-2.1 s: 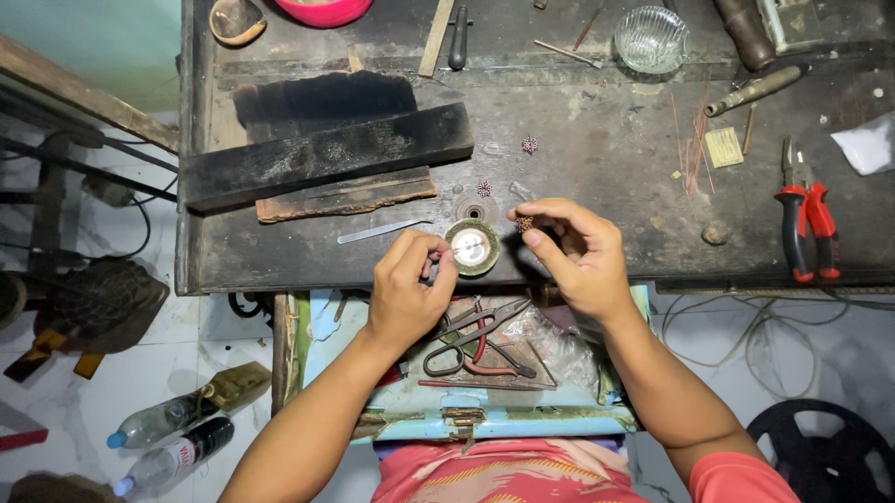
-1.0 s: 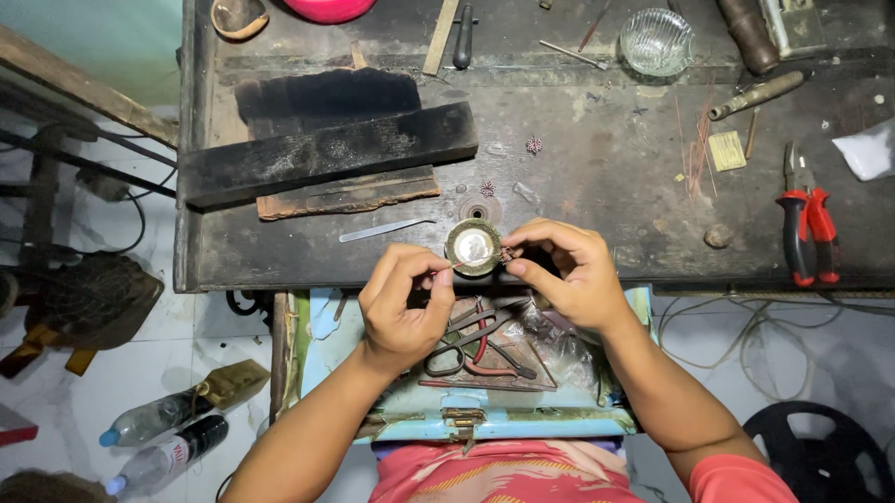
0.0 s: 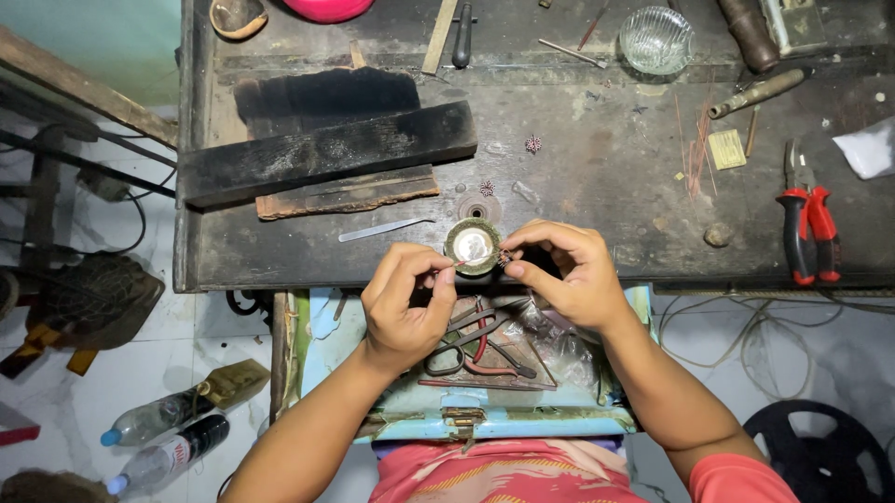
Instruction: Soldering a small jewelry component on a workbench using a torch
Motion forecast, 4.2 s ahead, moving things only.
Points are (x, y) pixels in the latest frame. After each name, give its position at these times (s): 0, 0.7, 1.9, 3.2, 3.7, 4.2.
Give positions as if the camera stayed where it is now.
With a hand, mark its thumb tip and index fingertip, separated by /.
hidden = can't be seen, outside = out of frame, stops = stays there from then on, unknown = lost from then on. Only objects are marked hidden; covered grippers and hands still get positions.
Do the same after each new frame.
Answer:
small copper jewelry component: (503, 257) (503, 258) (519, 234) (509, 251) stops
right hand: (503, 262)/(506, 250) (503, 265)/(506, 250) (515, 242)/(526, 228) (507, 253)/(516, 243) stops

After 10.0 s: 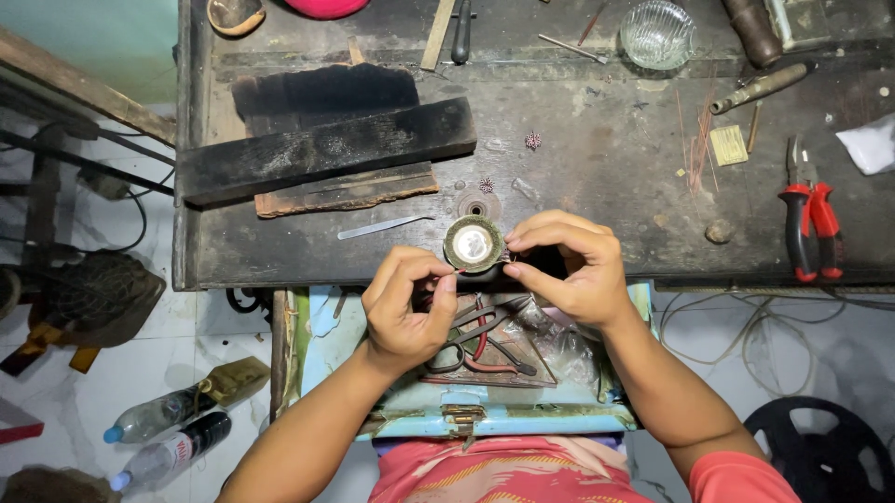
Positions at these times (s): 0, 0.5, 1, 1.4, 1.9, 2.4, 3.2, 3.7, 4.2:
small copper jewelry component: (506, 256) (506, 257) (506, 257) (516, 252) (510, 242) (432, 151) (399, 128) stops
thin reddish applicator stick: (461, 271) (465, 271) (465, 271) (450, 253) (444, 245) stops
left hand: (449, 272)/(449, 272) (452, 272)/(452, 272) (451, 272)/(452, 272) (442, 253)/(440, 255) (447, 250)/(441, 244) (430, 240)/(426, 234) stops
right hand: (505, 264)/(513, 250) (504, 264)/(513, 252) (505, 264)/(513, 253) (508, 258)/(515, 242) (503, 248)/(506, 229) (428, 158)/(423, 140) (394, 141)/(390, 120) stops

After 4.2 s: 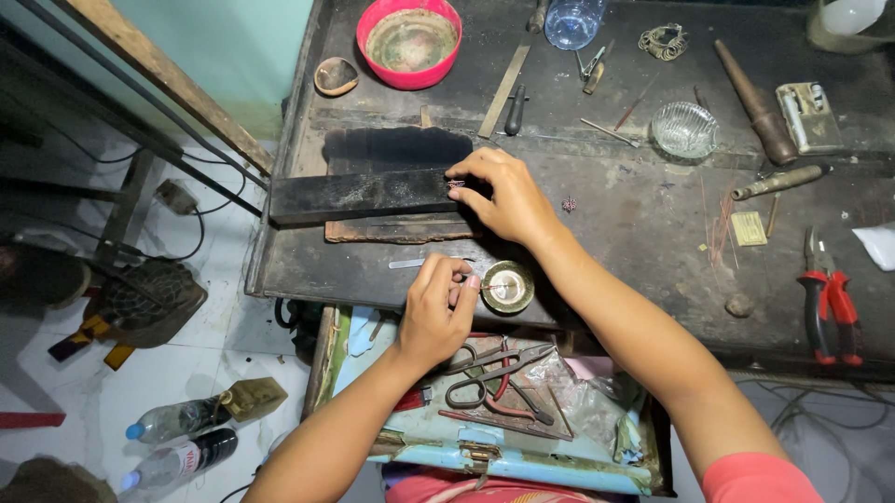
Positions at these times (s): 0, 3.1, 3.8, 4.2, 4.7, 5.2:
light blue workbench drawer: (487, 398) (487, 399) (498, 380) (504, 353) stops
left hand: (473, 278)/(470, 273) (473, 457)/(463, 434) (461, 427)/(456, 412) (469, 375)/(460, 362) (161, 246)/(158, 238) (257, 201)/(255, 200)
right hand: (453, 194)/(449, 177) (712, 451)/(689, 430) (554, 469)/(556, 453) (493, 421)/(510, 411) (489, 407)/(505, 399) (487, 379)/(489, 365)

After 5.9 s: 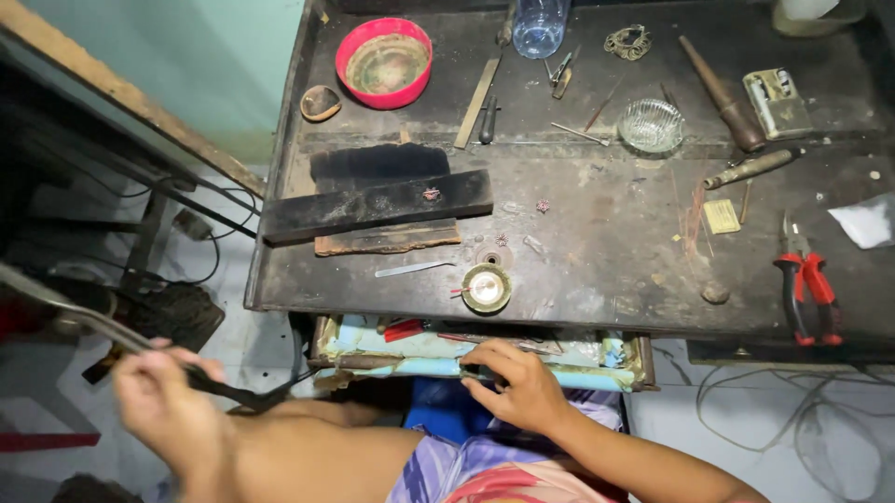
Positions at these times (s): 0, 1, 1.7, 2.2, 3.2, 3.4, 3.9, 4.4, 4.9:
metal soldering torch: (105, 326) (411, 293) (487, 300) (474, 313) (452, 317) (444, 315) (418, 300) (401, 295) (400, 294)
red lighter: (403, 330) hidden (416, 349) (413, 280) (406, 277) (419, 266) hidden hidden hidden
left hand: (153, 353)/(158, 361) (380, 344)/(399, 337) (418, 344)/(413, 347) (400, 259)/(439, 265) (398, 252)/(419, 284) (414, 244)/(433, 273) (413, 355)/(407, 329) (397, 345)/(388, 314) (394, 342)/(389, 310)
right hand: (466, 380)/(464, 364) (424, 365)/(412, 355) (482, 385)/(499, 321) (471, 401)/(487, 337) (444, 407)/(460, 338) (437, 405)/(452, 337) (420, 386)/(427, 314) (450, 428)/(449, 424) (435, 456)/(433, 442)

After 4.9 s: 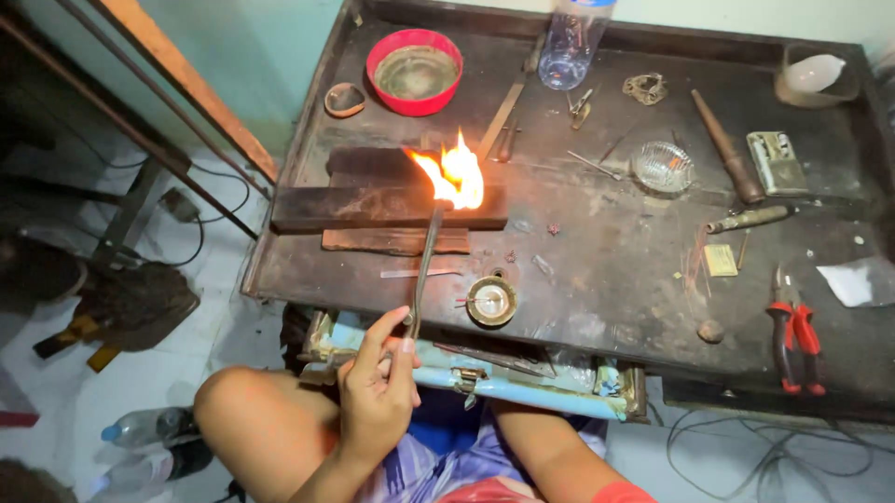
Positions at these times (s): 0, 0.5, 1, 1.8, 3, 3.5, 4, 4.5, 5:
metal soldering torch: (418, 296) (409, 290) (397, 286) (399, 275) (396, 269) (407, 286) (409, 273) (410, 284) (406, 283)
left hand: (407, 344)/(404, 311) (397, 342)/(394, 308) (385, 339)/(382, 306) (386, 325)/(384, 294) (380, 320)/(380, 290) (389, 340)/(390, 308) (390, 322)/(393, 291) (391, 331)/(394, 302) (385, 330)/(391, 302)
right hand: (413, 473)/(412, 458) (441, 481)/(427, 461) (570, 336)/(567, 335) (553, 336)/(554, 337) stops

